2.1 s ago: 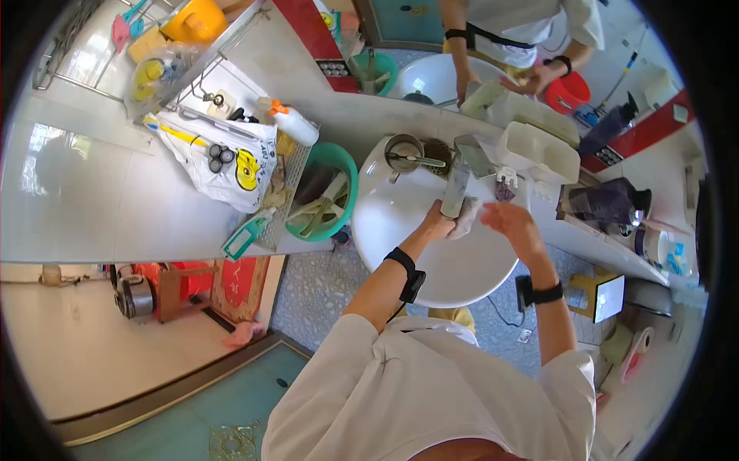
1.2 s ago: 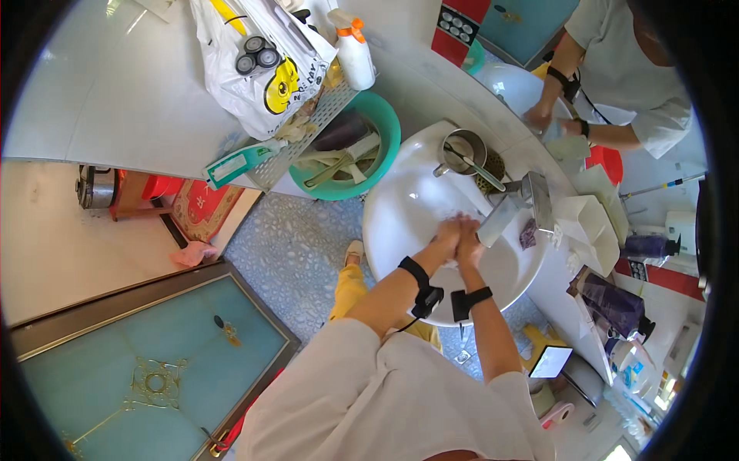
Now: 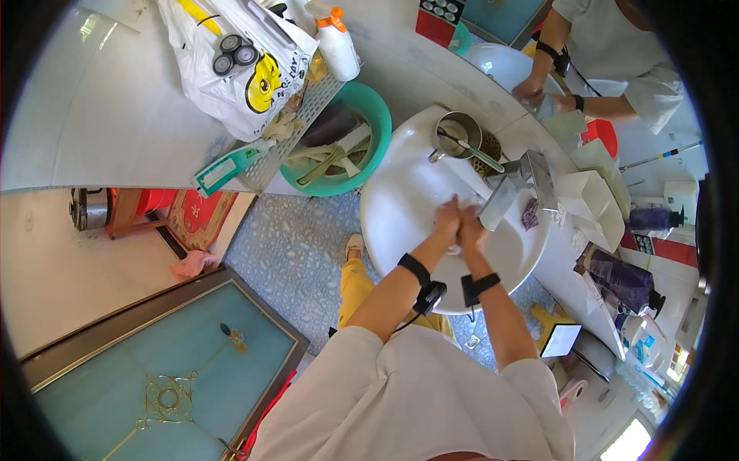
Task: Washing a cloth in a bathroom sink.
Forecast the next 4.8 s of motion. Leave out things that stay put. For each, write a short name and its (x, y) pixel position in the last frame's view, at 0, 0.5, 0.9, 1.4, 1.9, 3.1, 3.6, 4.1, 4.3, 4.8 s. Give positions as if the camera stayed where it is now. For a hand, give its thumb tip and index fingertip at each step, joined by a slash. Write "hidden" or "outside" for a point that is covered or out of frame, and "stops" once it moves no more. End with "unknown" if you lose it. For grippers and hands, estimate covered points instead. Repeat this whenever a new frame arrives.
small greyish-white cloth: (457, 244) (447, 221) (461, 242) (456, 242) (442, 224) (462, 225) (451, 217) (440, 208) (421, 206) (458, 232)
left hand: (459, 201)/(464, 212) (436, 194)/(441, 191) (461, 206)/(469, 213) (450, 204)/(457, 207) (434, 196)/(443, 198) (455, 193)/(449, 198) (471, 182)/(475, 184) (431, 197)/(438, 189) (425, 205)/(432, 200) (470, 220)/(468, 221)
right hand: (463, 212)/(460, 214) (466, 213)/(468, 211) (463, 210)/(461, 211) (455, 208)/(456, 214) (467, 211)/(469, 205) (469, 205)/(466, 204) (472, 196)/(469, 189) (458, 191)/(449, 188) (415, 217)/(427, 209) (474, 213)/(478, 211)

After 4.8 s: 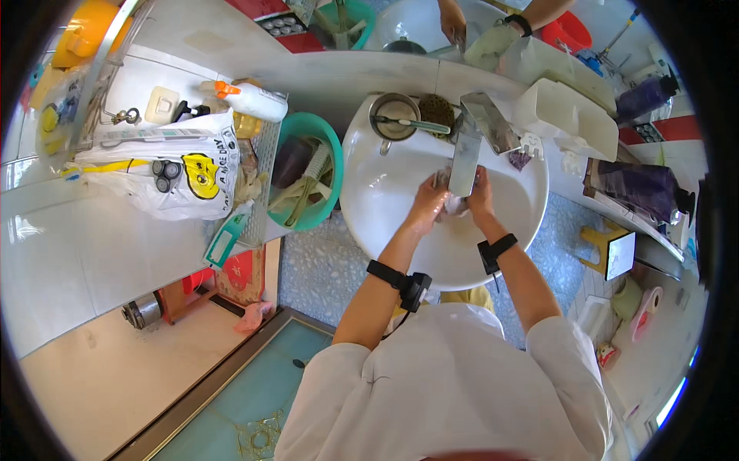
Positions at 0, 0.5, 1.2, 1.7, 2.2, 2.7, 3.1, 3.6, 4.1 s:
small greyish-white cloth: (453, 201) (436, 198) (414, 195) (438, 207) (413, 205) (439, 216) (434, 210) (445, 204) (447, 224)
left hand: (456, 185)/(456, 187) (430, 178)/(433, 182) (406, 186)/(412, 181) (426, 185)/(442, 189) (400, 188)/(413, 185) (433, 243)/(435, 220) (433, 178)/(445, 181) (422, 190)/(432, 186) (437, 171)/(452, 174)
right hand: (461, 174)/(467, 169) (447, 182)/(446, 173) (405, 196)/(417, 186) (464, 169)/(449, 168) (419, 190)/(429, 181) (442, 178)/(438, 174) (439, 190)/(446, 189) (456, 177)/(455, 175) (436, 176)/(446, 179)

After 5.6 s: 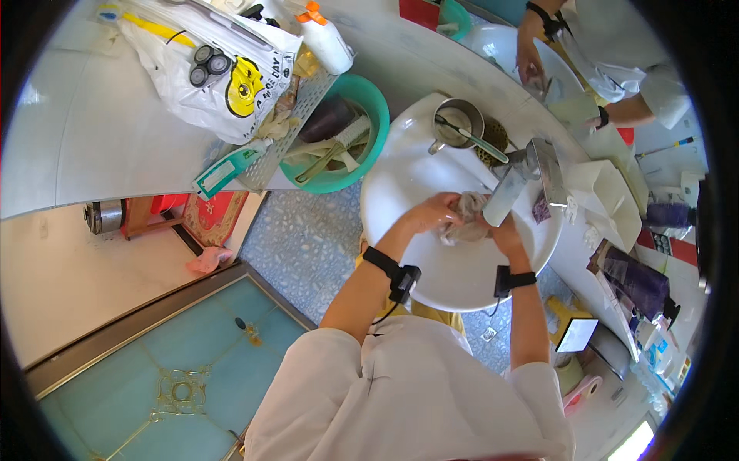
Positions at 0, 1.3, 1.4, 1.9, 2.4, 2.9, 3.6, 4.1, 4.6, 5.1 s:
small greyish-white cloth: (464, 219) (461, 224) (463, 224) (465, 206) (453, 209) (471, 219) (465, 210) (477, 221) (478, 215) (479, 208)
left hand: (465, 212)/(469, 208) (461, 194)/(467, 197) (461, 192)/(466, 197) (467, 197)/(475, 190) (438, 191)/(447, 189) (474, 180)/(470, 180) (457, 190)/(467, 198) (464, 208)/(474, 211) (490, 191)/(485, 187) (467, 189)/(471, 186)
right hand: (483, 209)/(484, 197) (469, 197)/(473, 196) (471, 195)/(474, 192) (479, 217)/(484, 204) (468, 192)/(463, 189) (496, 222)/(507, 210) (464, 226)/(476, 197) (492, 178)/(474, 168) (465, 162)/(463, 140) (499, 197)/(493, 191)

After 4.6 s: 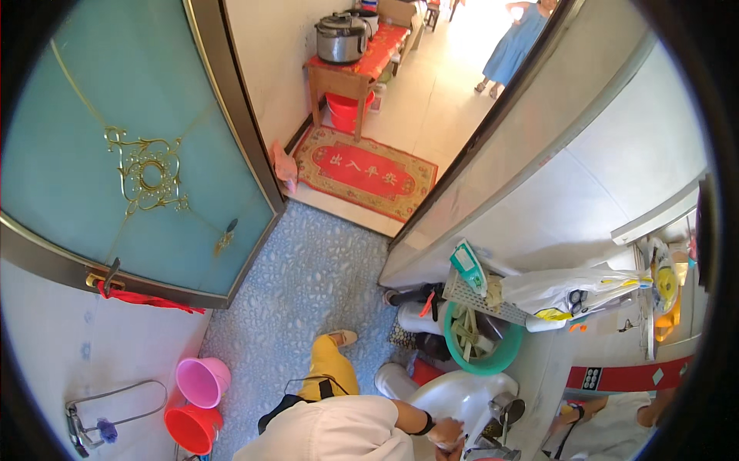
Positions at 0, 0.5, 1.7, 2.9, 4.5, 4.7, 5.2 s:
small greyish-white cloth: (439, 438) (444, 436) (440, 453) (435, 396) (458, 389) (439, 394) (448, 424)
left hand: (457, 437)/(455, 432) (456, 425)/(456, 425) (452, 442)/(454, 436) (429, 398)/(437, 389) (440, 375)/(446, 374) (450, 369)/(458, 367) (484, 399)/(479, 397)
right hand: (475, 416)/(485, 407) (459, 445)/(458, 439) (440, 460)/(441, 457) (428, 399)/(438, 396) (443, 384)/(469, 377) (419, 394)/(440, 382) (451, 432)/(450, 430)

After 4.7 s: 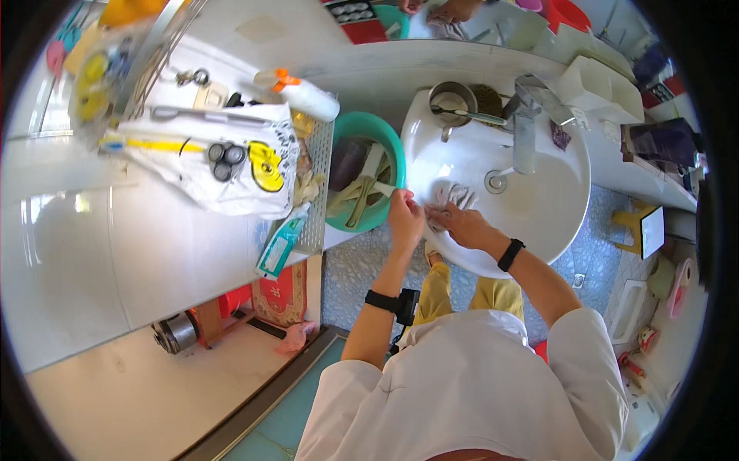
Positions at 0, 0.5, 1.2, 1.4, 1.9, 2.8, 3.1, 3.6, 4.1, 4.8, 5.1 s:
small greyish-white cloth: (453, 199) (494, 178) (476, 154) (478, 157) (486, 169) (493, 171) (494, 153) (472, 168) (463, 214) (505, 220) (496, 178)
steel mug with a toothbrush: (453, 105) (451, 107) (393, 120) (400, 120) (430, 115) (447, 107) stops
left hand: (415, 201)/(410, 192) (453, 139)/(453, 143) (399, 162)/(406, 167) (405, 162)/(412, 166) (432, 151)/(436, 158) (450, 148)/(435, 139) (438, 173)/(422, 162) (409, 185)/(406, 178) (430, 188)/(428, 183) (425, 204)/(426, 198) (416, 210)/(416, 204)
right hand: (455, 226)/(437, 203) (505, 175)/(504, 168) (438, 154)/(443, 139) (434, 148)/(430, 137) (500, 161)/(499, 146) (504, 160)/(511, 144) (482, 161)/(481, 137) (449, 174)/(443, 163) (491, 270)/(470, 246) (514, 223)/(510, 213) (506, 168)/(508, 169)

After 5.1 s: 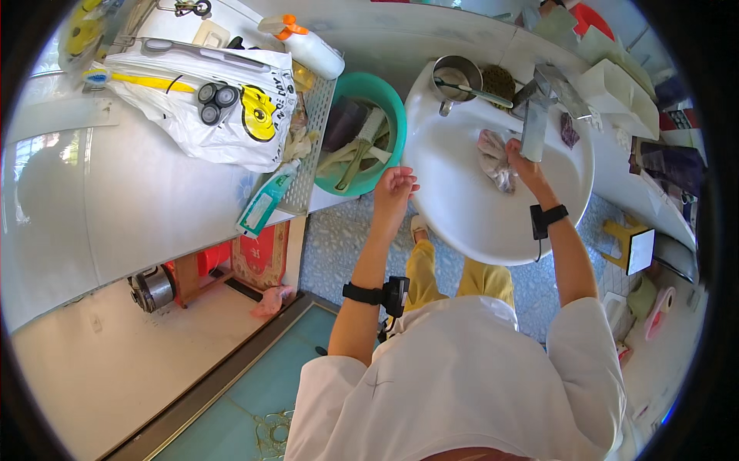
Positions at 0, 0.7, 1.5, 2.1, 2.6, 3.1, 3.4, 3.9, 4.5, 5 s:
small greyish-white cloth: (497, 160) (468, 203) (568, 178) (533, 155) (540, 155) (532, 155) (526, 176) (503, 174) (501, 187) (479, 177)
left hand: (410, 179)/(411, 173) (465, 172)/(465, 167) (519, 144)/(518, 151) (507, 152)/(506, 150) (495, 160)/(494, 162) (500, 168)/(498, 170) (493, 161)/(491, 162) (491, 171)/(484, 161) (497, 178)/(485, 177) (479, 146)/(487, 151)
right hand: (508, 152)/(509, 153) (455, 236)/(441, 219) (583, 186)/(587, 171) (530, 122)/(534, 116) (544, 122)/(546, 120) (531, 116)/(530, 110) (495, 162)/(498, 157) (519, 152)/(517, 143) (530, 168)/(524, 169) (490, 163)/(494, 163)

